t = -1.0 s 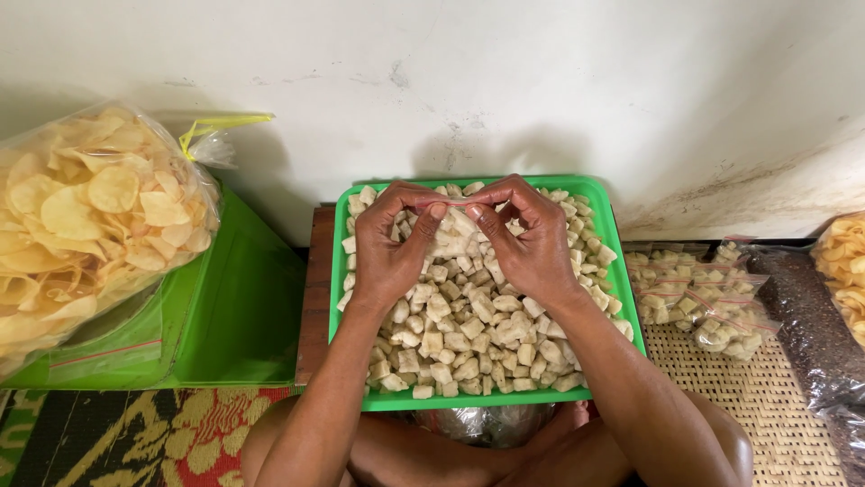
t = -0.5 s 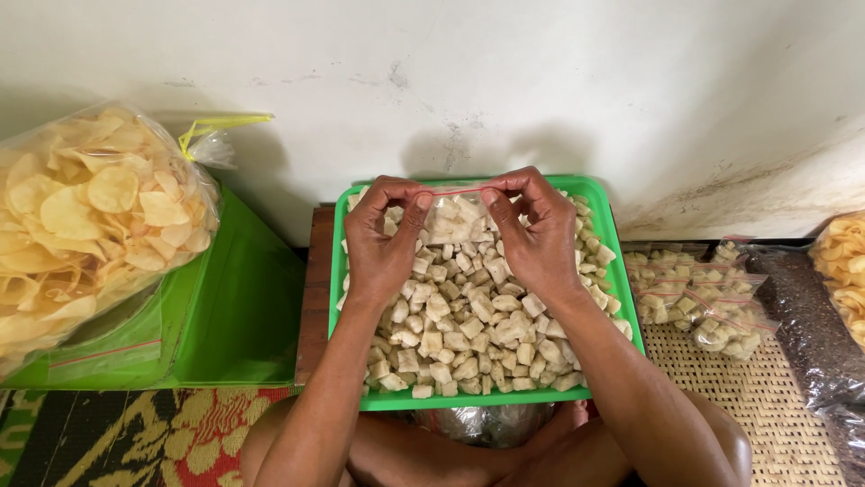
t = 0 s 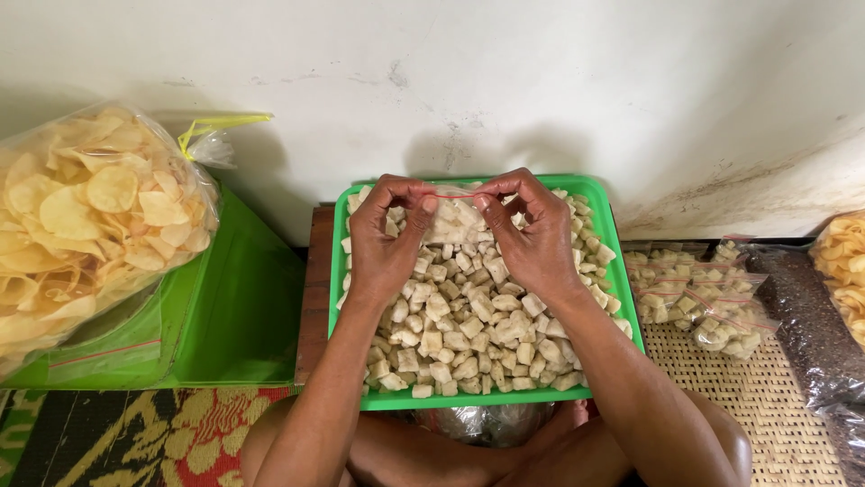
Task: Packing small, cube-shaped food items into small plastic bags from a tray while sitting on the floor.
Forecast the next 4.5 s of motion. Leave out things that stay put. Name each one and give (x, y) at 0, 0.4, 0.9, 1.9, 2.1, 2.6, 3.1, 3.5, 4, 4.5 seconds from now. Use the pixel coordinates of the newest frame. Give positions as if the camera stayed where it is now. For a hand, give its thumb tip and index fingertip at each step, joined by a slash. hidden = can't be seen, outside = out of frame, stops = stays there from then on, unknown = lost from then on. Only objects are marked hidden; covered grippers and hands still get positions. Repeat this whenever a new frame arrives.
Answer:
left hand: (434, 197)/(433, 192) (446, 206)/(443, 202) stops
right hand: (476, 196)/(476, 195) (466, 204)/(467, 199) (461, 211)/(462, 205) (466, 209)/(467, 206) (466, 209)/(467, 204) (468, 206)/(471, 202) (469, 206)/(471, 202) (462, 209)/(464, 204) (465, 206)/(463, 199) (467, 207)/(459, 205)

